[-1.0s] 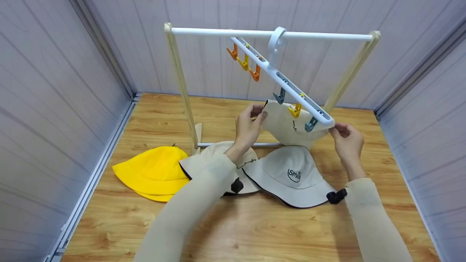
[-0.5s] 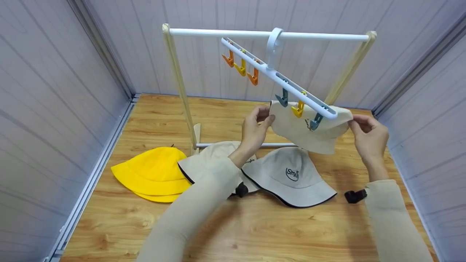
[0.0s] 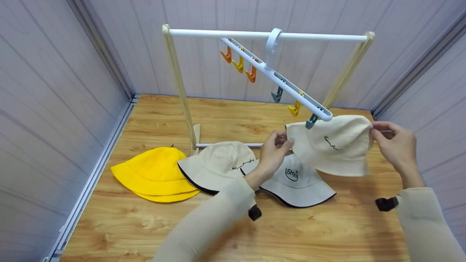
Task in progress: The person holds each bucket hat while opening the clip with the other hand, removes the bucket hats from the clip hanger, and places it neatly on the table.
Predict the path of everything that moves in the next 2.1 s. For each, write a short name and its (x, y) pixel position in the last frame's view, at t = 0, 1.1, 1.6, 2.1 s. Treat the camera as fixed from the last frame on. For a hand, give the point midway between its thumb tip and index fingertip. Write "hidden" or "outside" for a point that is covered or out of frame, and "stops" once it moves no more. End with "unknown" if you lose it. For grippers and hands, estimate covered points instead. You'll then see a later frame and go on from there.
cream bucket hat with black script lettering: (332, 145) (350, 173) (345, 171) (341, 175)
left hand: (289, 136) (311, 180) (309, 184) (312, 189)
right hand: (368, 126) (368, 145) (358, 141) (351, 145)

